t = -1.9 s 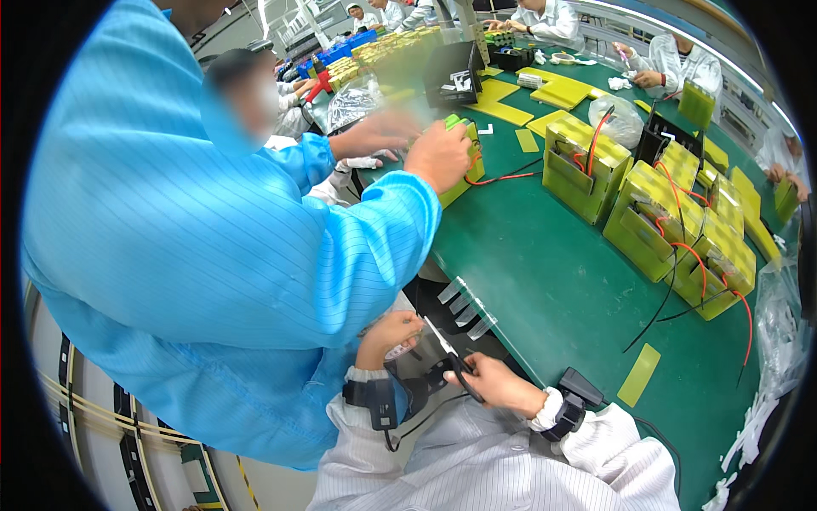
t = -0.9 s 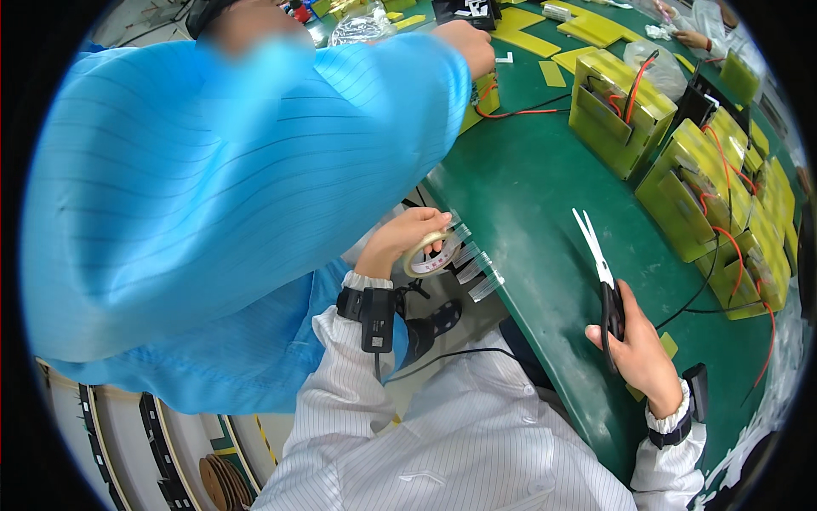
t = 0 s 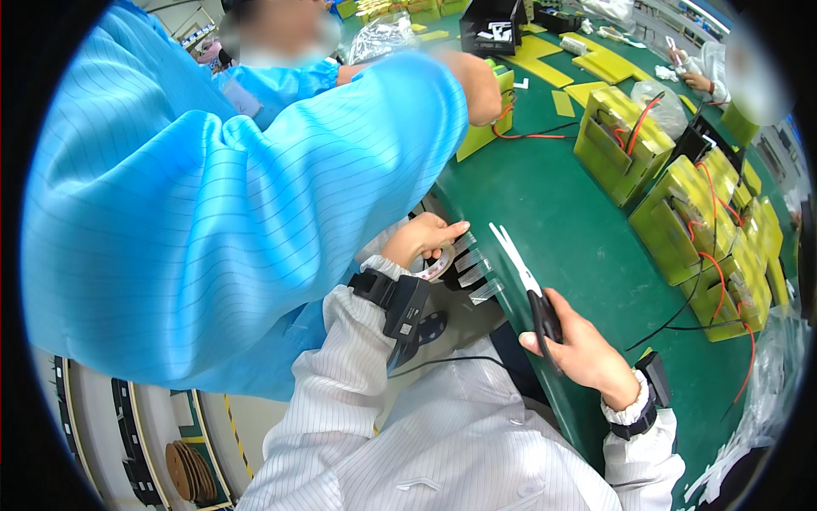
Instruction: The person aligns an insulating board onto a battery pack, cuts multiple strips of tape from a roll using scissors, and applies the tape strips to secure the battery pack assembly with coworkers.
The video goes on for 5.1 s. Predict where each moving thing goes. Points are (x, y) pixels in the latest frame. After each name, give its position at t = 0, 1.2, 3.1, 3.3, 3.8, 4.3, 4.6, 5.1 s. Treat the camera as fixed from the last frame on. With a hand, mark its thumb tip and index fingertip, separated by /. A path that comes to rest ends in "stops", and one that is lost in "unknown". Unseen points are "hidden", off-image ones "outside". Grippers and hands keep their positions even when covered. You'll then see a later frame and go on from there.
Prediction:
black-handled scissors: (534, 291) (455, 275) (557, 282) (554, 280) (549, 276) (526, 271) (491, 276) (451, 265)
roll of tape: (434, 262) (405, 272) (425, 248) (430, 256) (434, 255) (437, 262) (429, 258) (422, 259)
left hand: (467, 225)/(440, 252) (419, 244)/(418, 253) (451, 211)/(437, 239) (454, 217)/(439, 250) (453, 220)/(445, 244) (448, 230)/(448, 241) (441, 231)/(442, 241) (434, 229)/(435, 239)
right hand: (521, 338)/(549, 298) (444, 283)/(458, 318) (582, 297)/(544, 302) (583, 295)/(545, 298) (579, 289)/(543, 296) (555, 281)/(523, 292) (510, 280)/(500, 308) (441, 264)/(465, 294)

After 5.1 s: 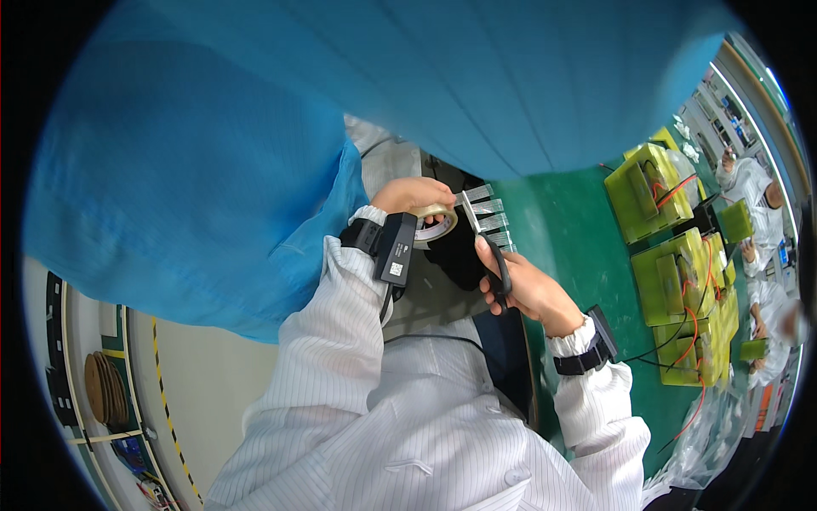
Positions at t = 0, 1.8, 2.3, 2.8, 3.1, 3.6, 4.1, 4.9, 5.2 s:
black-handled scissors: (483, 240) (579, 340) (576, 335) (584, 334) (585, 333) (587, 332) (587, 329) (483, 222) (475, 216)
roll of tape: (433, 224) (441, 193) (422, 198) (439, 203) (440, 195) (445, 204) (445, 203) (425, 207) (416, 209)
left hand: (456, 199)/(452, 209) (510, 108)/(511, 99) (536, 46)/(543, 28) (517, 143)/(514, 135) (507, 101)/(520, 99) (507, 121)/(502, 115) (515, 115)/(513, 110) (524, 103)/(537, 101) (522, 127)/(534, 132)
right hand: (480, 236)/(480, 272) (603, 380)/(563, 352) (600, 370)/(565, 345) (598, 372)/(567, 349) unknown

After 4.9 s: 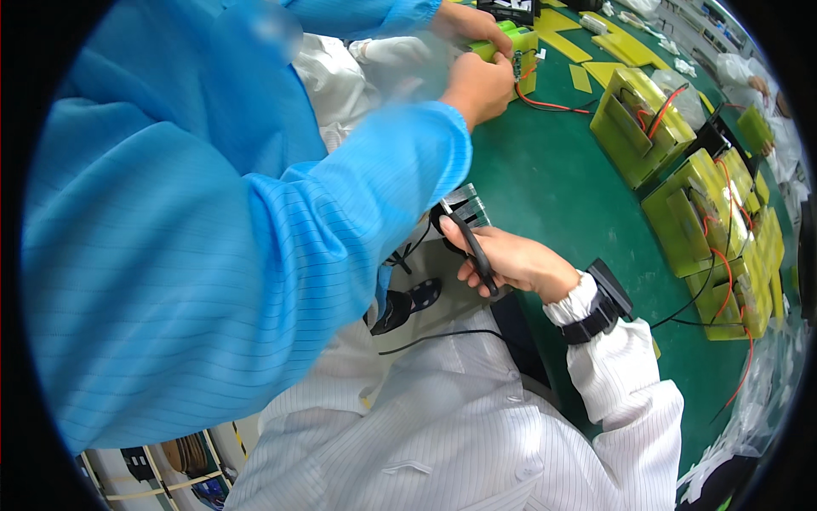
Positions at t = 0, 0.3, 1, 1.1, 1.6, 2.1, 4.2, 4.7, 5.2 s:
black-handled scissors: (453, 217) (445, 213) (534, 295) (620, 293) (634, 253) (620, 253) (627, 256) stops
roll of tape: (411, 213) (402, 218) (417, 240) (459, 214) (569, 201) (571, 204) stops
left hand: (470, 78)/(484, 70) (477, 103)/(492, 103) (434, 220)/(434, 226) (478, 215)/(478, 211) (591, 236)/(609, 205) (586, 250)/(601, 220) (597, 321)/(607, 309) stops
right hand: (441, 219)/(455, 260) (430, 214)/(455, 255) (568, 312)/(525, 336) (622, 331)/(600, 333) (626, 283)/(653, 257) (614, 286)/(639, 258) (626, 293)/(644, 263) stops

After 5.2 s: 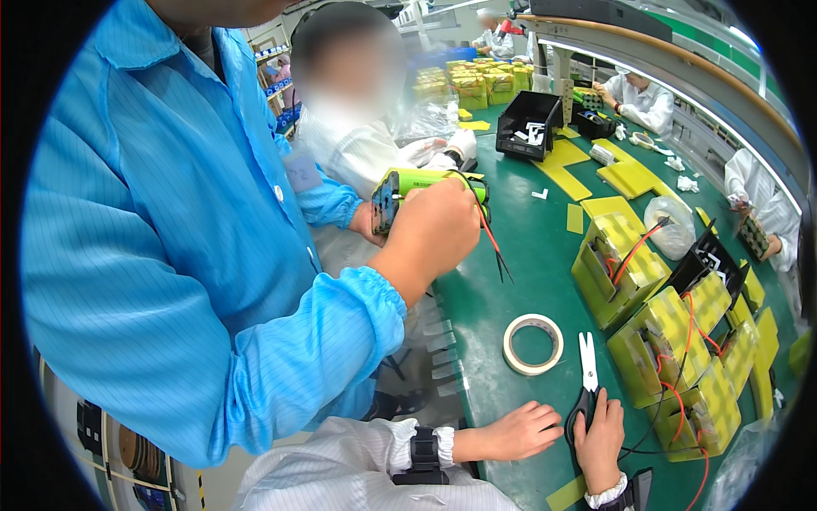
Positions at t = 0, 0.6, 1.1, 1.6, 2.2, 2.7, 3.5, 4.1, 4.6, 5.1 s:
green battery pack with yellow board and wires: (428, 198) (428, 198) (428, 198) (428, 198) (484, 215) (489, 219) (478, 215) (496, 238) (492, 242) (502, 240)
left hand: (547, 443)/(559, 431) (548, 441)/(558, 431) (548, 443)/(559, 433) (496, 348)/(504, 339) (491, 220)/(486, 222) (524, 234)/(516, 236) (523, 231)/(520, 233) (486, 253)/(474, 229) (462, 247)/(455, 223) (479, 244)/(481, 237)

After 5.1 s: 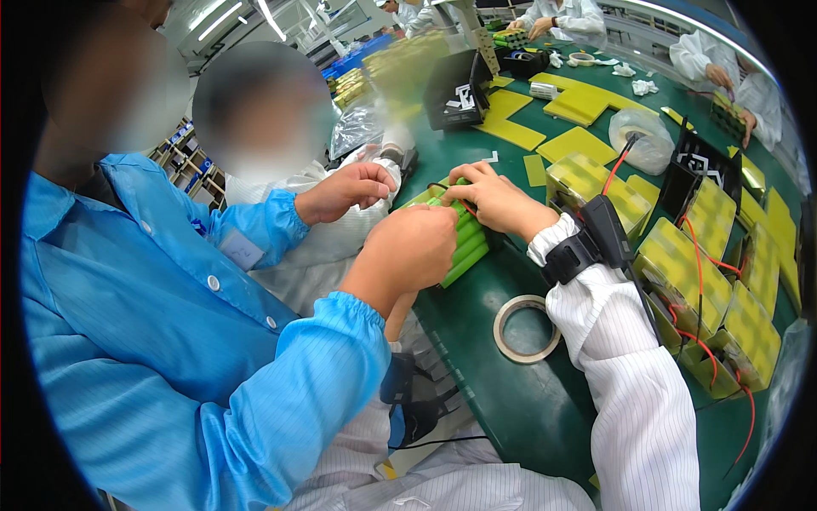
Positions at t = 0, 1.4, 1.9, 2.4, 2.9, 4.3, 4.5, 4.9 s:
green battery pack with yellow board and wires: (453, 234) (459, 240) (461, 242) (457, 230) (454, 229) (445, 226) (445, 226) (411, 217)
left hand: (433, 245)/(432, 238) (443, 256)/(423, 228) (441, 255)/(417, 232) (431, 207)/(447, 207) (458, 221)/(463, 233) (432, 274)/(410, 253) (487, 253)/(480, 219) (446, 276)/(445, 237)
right hand: (477, 208)/(449, 204) (478, 205)/(452, 199) (481, 206)/(452, 198) (487, 207)/(456, 204) (490, 208)/(456, 201) (522, 190)/(521, 173) (536, 225)/(536, 198) (514, 222)/(529, 211)

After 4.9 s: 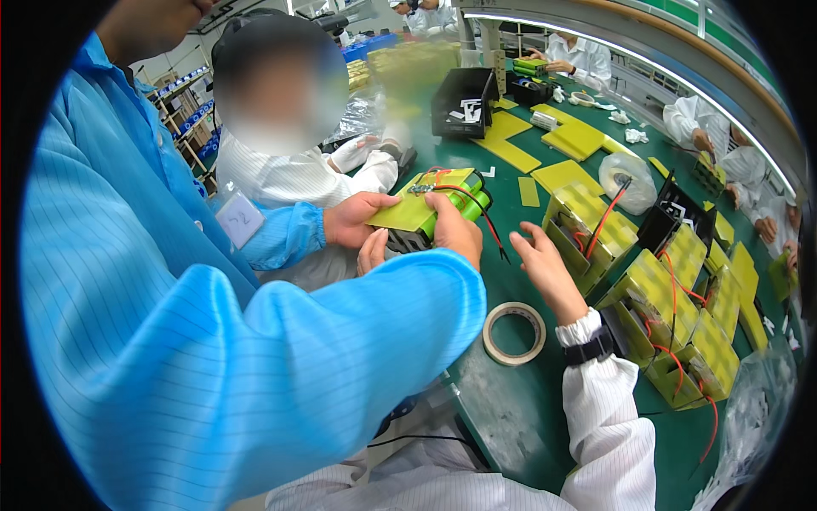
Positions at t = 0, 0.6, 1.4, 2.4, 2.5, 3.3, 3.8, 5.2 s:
green battery pack with yellow board and wires: (431, 208) (429, 221) (432, 206) (441, 239) (443, 239) (441, 236) (438, 234) (442, 222)
left hand: (435, 276)/(439, 238) (421, 277)/(425, 257) (445, 277)/(443, 271) (382, 248)/(397, 227) (384, 248)/(398, 226) (399, 185)/(408, 192) (396, 182)/(405, 185) (401, 293)/(392, 267)
right hand: (512, 233)/(522, 226) (470, 239)/(478, 237) (466, 240)/(455, 220) (442, 219)/(441, 221) (444, 221)/(443, 222) (449, 219)/(450, 217) (448, 218)/(451, 216) (699, 250)/(689, 216)

